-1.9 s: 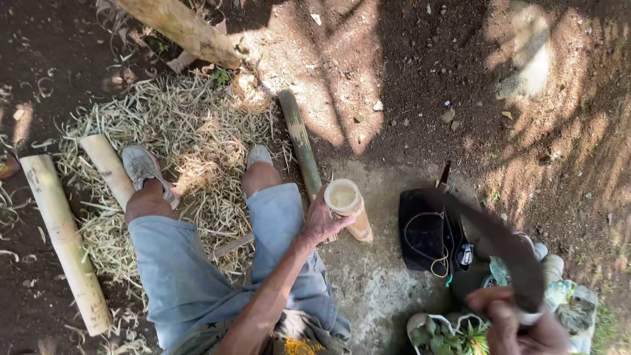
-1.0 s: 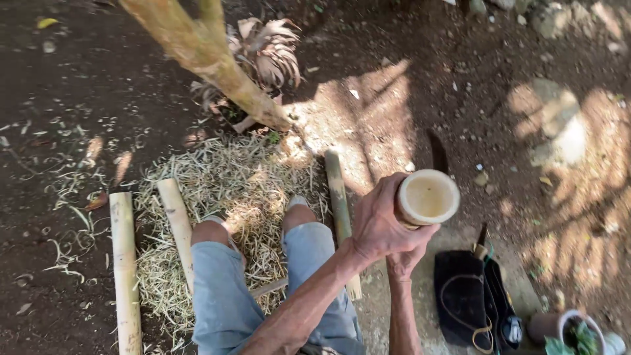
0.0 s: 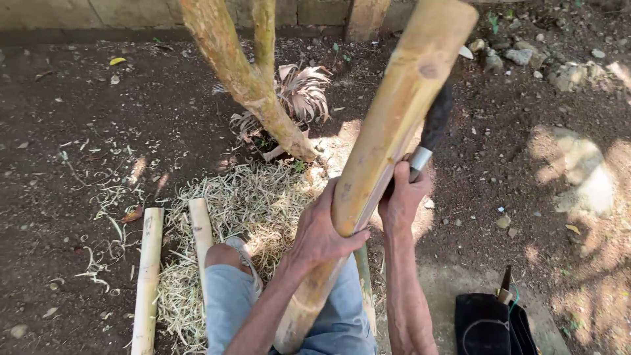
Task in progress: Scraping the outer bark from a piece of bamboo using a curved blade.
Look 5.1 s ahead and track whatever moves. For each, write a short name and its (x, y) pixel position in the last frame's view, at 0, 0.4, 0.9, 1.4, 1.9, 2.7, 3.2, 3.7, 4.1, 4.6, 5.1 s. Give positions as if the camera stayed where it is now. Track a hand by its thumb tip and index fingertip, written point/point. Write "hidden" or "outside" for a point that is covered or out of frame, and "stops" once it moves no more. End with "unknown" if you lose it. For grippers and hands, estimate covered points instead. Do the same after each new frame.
long thick bamboo pole: (367, 177) (332, 174) (306, 195) (293, 225) (286, 219) (296, 207) (298, 208) (295, 209) (294, 208) (288, 202) (288, 202)
curved sickle blade: (436, 120) (384, 103) (338, 120) (317, 158) (309, 149) (307, 137) (307, 137) (310, 134) (326, 111) (304, 101) (285, 95)
left hand: (367, 235)/(346, 177) (336, 233)/(299, 176) (307, 206)/(277, 178) (293, 204)/(283, 198) (285, 202)/(274, 196) (292, 186)/(281, 186) (293, 186)/(280, 189) (297, 195)/(276, 191) (295, 200)/(285, 195) (284, 182)/(260, 171) (256, 93)/(248, 81)
right hand: (406, 168)/(402, 162) (358, 155)/(358, 149) (315, 140)/(321, 156) (296, 170)/(307, 185) (288, 172)/(300, 186) (292, 162)/(305, 174) (293, 162)/(306, 172) (292, 159)/(306, 168) (323, 147)/(320, 152) (319, 127)/(314, 140) (305, 113)/(305, 118)

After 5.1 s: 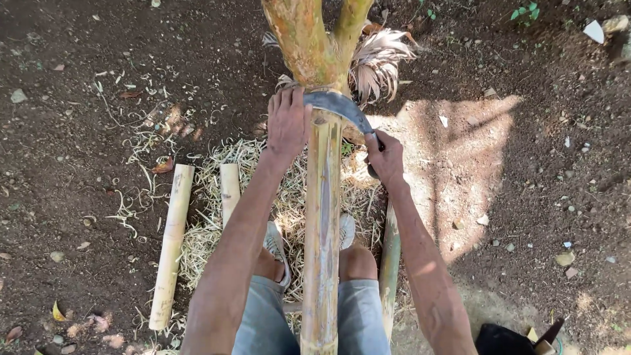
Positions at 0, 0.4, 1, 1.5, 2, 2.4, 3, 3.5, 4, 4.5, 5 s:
curved sickle blade: (347, 108) (350, 95) (344, 83) (342, 99) (342, 99) (341, 95) (339, 115) (338, 86) (337, 99) (335, 78) (332, 84)
left hand: (309, 105)/(301, 86) (306, 89)/(304, 85) (311, 83)/(306, 81) (311, 94)/(307, 95) (311, 95)/(309, 94) (308, 95)/(305, 97) (306, 110)/(303, 112) (303, 86)/(299, 86) (305, 94)/(300, 96) (304, 79)/(299, 79) (304, 91)/(301, 92)
right hand: (367, 135)/(365, 138) (371, 114)/(370, 104) (338, 93)/(356, 82) (339, 109)/(354, 95) (337, 108)/(351, 103) (339, 106)/(350, 101) (335, 127)/(348, 119) (334, 95)/(350, 84) (336, 111)/(347, 102) (332, 84)/(350, 74) (331, 97)/(348, 89)

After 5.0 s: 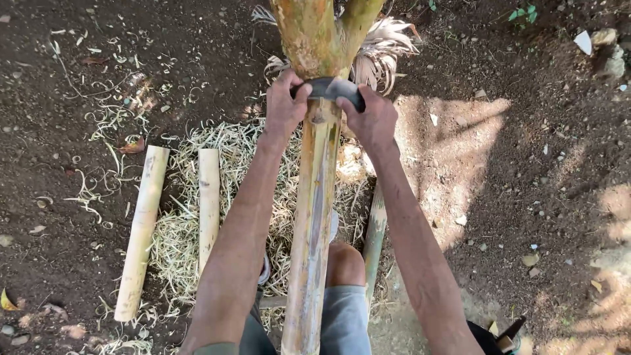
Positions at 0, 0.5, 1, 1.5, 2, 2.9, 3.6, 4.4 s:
long thick bamboo pole: (313, 209) (313, 209) (313, 209) (313, 209) (318, 228) (323, 232) (327, 206) (327, 206)
curved sickle blade: (339, 90) (337, 98) (340, 107) (337, 159) (345, 158) (336, 157) (355, 91) (354, 93)
left hand: (309, 93)/(306, 94) (310, 95)/(303, 98) (314, 105)/(302, 111) (301, 175)/(280, 149) (332, 326)/(313, 294) (345, 329)/(319, 300) (324, 84)/(320, 77) (320, 87)/(315, 81)
right hand: (338, 104)/(356, 97) (339, 114)/(354, 111) (339, 118)/(354, 118) (341, 175)/(352, 169) (350, 174)/(362, 175) (340, 173)/(355, 175) (351, 98)/(367, 91) (345, 102)/(361, 98)

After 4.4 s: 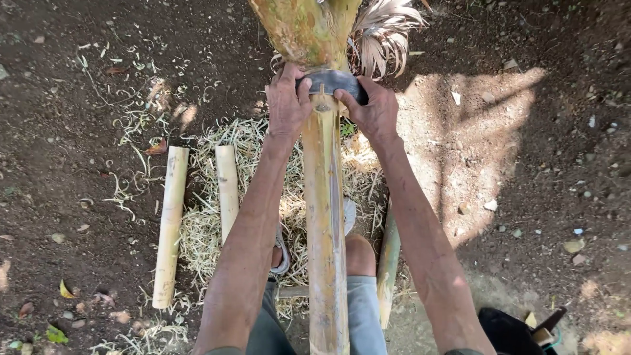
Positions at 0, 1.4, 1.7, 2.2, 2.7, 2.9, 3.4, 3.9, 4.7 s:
curved sickle blade: (343, 83) (339, 71) (336, 76) (332, 78) (329, 76) (331, 83) (330, 95) (323, 90) (357, 82)
left hand: (307, 79)/(301, 74) (305, 73)/(295, 72) (303, 75)/(291, 73) (301, 84)/(292, 84) (300, 81)/(289, 80) (299, 87)/(291, 85) (297, 93)/(288, 91) (376, 225)/(413, 224) (416, 289)/(411, 274)
right hand: (334, 94)/(352, 87) (331, 82)/(352, 74) (329, 83)/(351, 76) (327, 89)/(347, 78) (324, 89)/(346, 79) (326, 90)/(344, 85) (323, 102)/(341, 98) (327, 105)/(344, 108) (365, 93)/(382, 104)

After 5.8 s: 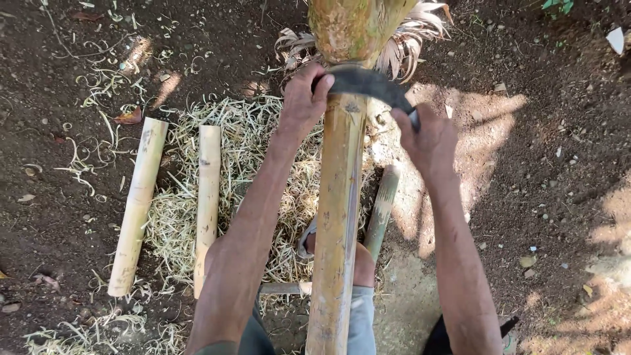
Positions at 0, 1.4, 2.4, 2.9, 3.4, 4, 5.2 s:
curved sickle blade: (375, 86) (350, 156) (331, 139) (324, 132) (342, 118) (328, 141) (323, 139)
left hand: (330, 77)/(324, 80) (291, 150)/(281, 137) (261, 250)/(243, 242) stops
right hand: (394, 116)/(410, 128) (376, 195)/(378, 207) (393, 146)/(383, 141) (385, 128)/(387, 135) (390, 128)/(392, 135) (380, 139)/(386, 147) (386, 123)/(388, 135)

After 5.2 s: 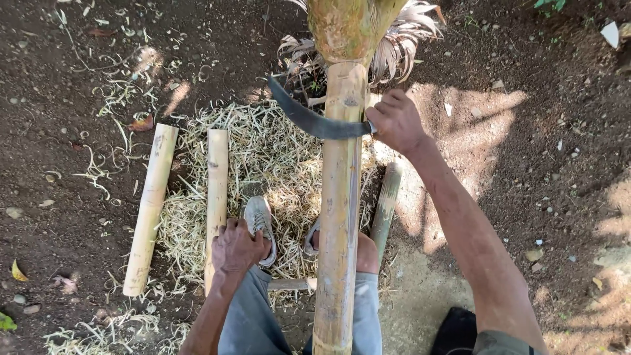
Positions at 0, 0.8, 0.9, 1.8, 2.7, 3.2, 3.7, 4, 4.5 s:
curved sickle blade: (317, 125) (327, 105) (327, 106) (384, 117) (359, 74) (353, 122) (354, 73) (353, 76) (353, 90)
left hand: (260, 232)/(242, 228) (260, 234)/(241, 228) (260, 234)/(242, 229) (260, 233)/(242, 228) (316, 70)/(311, 62) (320, 125)/(311, 123) (316, 76)/(315, 71) (314, 83)/(314, 77) (322, 91)/(313, 88)
right hand: (376, 109)/(378, 119) (378, 107)/(381, 108) (379, 104)/(382, 108) (372, 122)/(379, 123) (378, 102)/(377, 91) (379, 148)/(382, 134) (382, 99)/(386, 82) (381, 103)/(387, 87) (381, 114)/(384, 102)

